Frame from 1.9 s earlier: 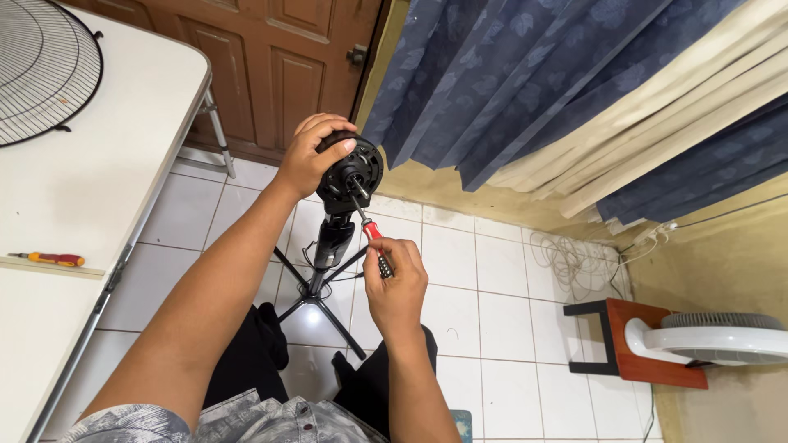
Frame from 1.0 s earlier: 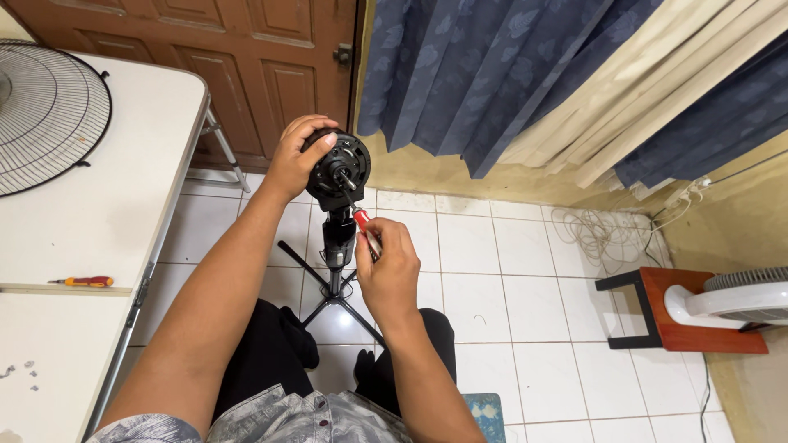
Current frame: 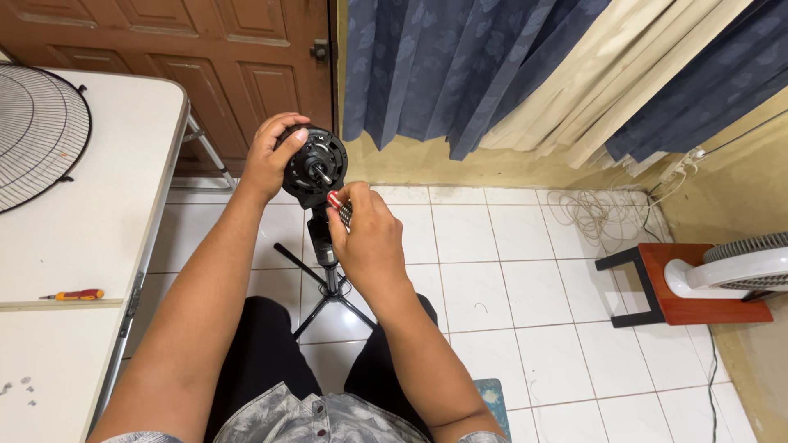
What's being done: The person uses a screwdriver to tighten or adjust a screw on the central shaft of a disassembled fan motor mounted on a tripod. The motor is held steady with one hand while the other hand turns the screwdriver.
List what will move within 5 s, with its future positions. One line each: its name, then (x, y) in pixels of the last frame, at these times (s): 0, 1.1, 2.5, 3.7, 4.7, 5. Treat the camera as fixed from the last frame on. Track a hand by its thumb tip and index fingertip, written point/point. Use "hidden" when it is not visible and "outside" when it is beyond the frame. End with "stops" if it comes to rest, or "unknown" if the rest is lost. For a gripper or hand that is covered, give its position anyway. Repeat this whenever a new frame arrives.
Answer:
red-handled screwdriver with black dotted grip: (335, 201) (340, 199) (348, 210) stops
left hand: (302, 135)/(305, 125) (304, 132)/(306, 123) (302, 129)/(307, 118) (326, 204)/(308, 122) (314, 187)/(329, 132) (321, 148)/(326, 130)
right hand: (329, 209)/(343, 196) (337, 203)/(353, 205) (346, 221)/(361, 207) (339, 217)/(358, 200) (345, 216)/(357, 206) (345, 219)/(360, 211)

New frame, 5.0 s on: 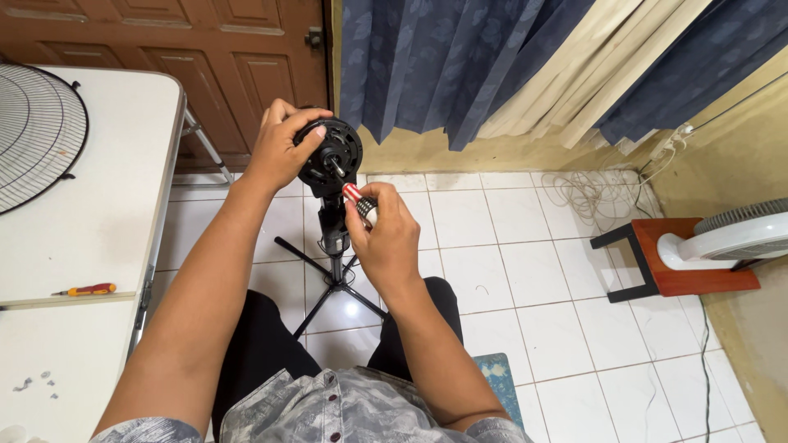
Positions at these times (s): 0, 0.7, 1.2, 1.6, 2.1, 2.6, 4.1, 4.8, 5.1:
black fan motor on stand: (329, 151) (316, 151) stops
left hand: (321, 136)/(325, 118) (311, 129)/(309, 117) (311, 128)/(309, 116) (312, 128)/(309, 115) (313, 128)/(310, 116) (310, 127)/(307, 114) stops
right hand: (349, 202)/(364, 193) (342, 210)/(349, 198) (341, 205)/(350, 199) (342, 214)/(347, 194) (348, 206)/(358, 194) (344, 205)/(360, 194) (352, 214)/(355, 197) (350, 216)/(353, 197) (352, 215)/(359, 203)

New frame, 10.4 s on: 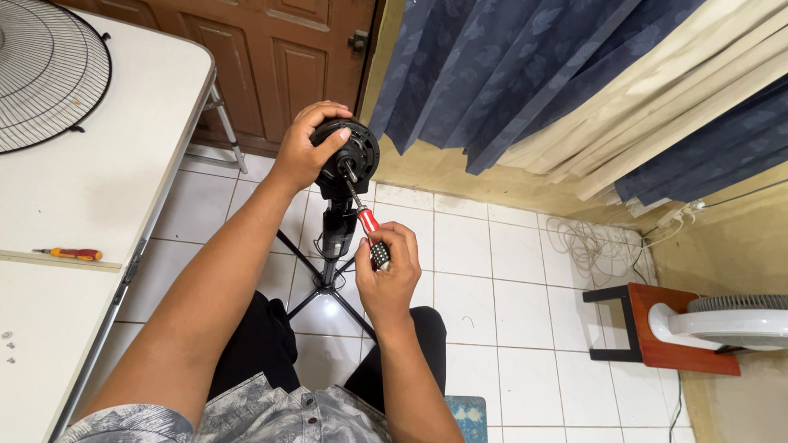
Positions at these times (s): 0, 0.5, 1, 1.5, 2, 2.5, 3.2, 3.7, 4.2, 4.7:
right hand: (365, 240)/(371, 235) (364, 241)/(371, 235) (363, 242)/(370, 235) (361, 243)/(368, 237) (356, 247)/(362, 239) (356, 248)/(362, 240) (352, 249)/(359, 241) (347, 251)/(353, 243) (352, 250)/(354, 241) (371, 215)/(374, 209)

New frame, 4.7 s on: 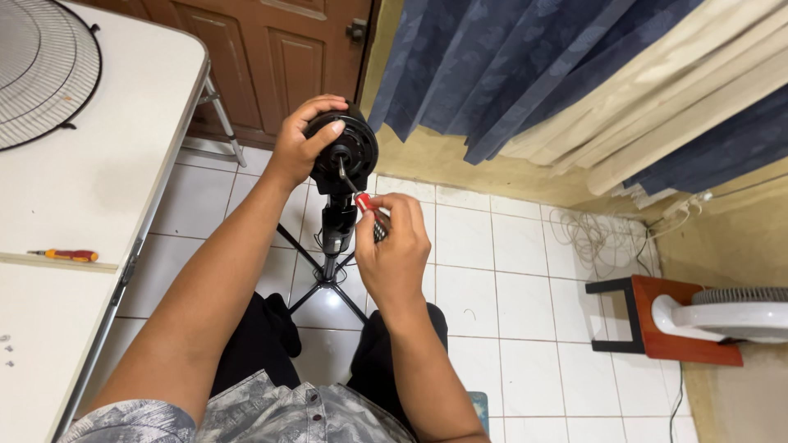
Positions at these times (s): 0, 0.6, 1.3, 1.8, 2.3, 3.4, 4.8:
left hand: (338, 127)/(344, 110) (337, 123)/(343, 108) (330, 120)/(334, 107) (332, 118)/(335, 106) (330, 118)/(334, 105) (328, 114)/(334, 100) (327, 113)/(333, 98)
right hand: (369, 209)/(373, 203) (375, 200)/(384, 204) (367, 199)/(377, 198) (365, 199)/(374, 197) (362, 200)/(370, 198) (355, 205)/(363, 203) (352, 214)/(358, 207)

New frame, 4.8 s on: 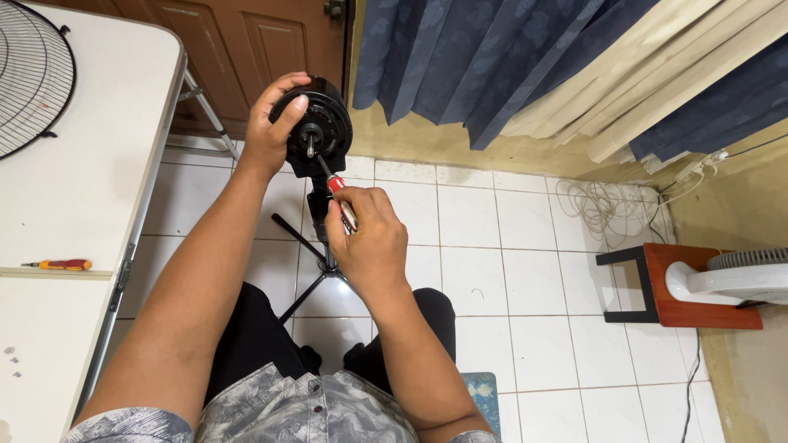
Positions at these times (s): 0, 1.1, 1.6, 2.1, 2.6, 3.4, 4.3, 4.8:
right hand: (331, 203)/(337, 196) (326, 200)/(330, 193) (336, 194)/(339, 186) (336, 193)/(336, 184) (346, 179)/(348, 178) (346, 185)/(346, 184) (347, 194)/(347, 189) (338, 202)/(338, 197)

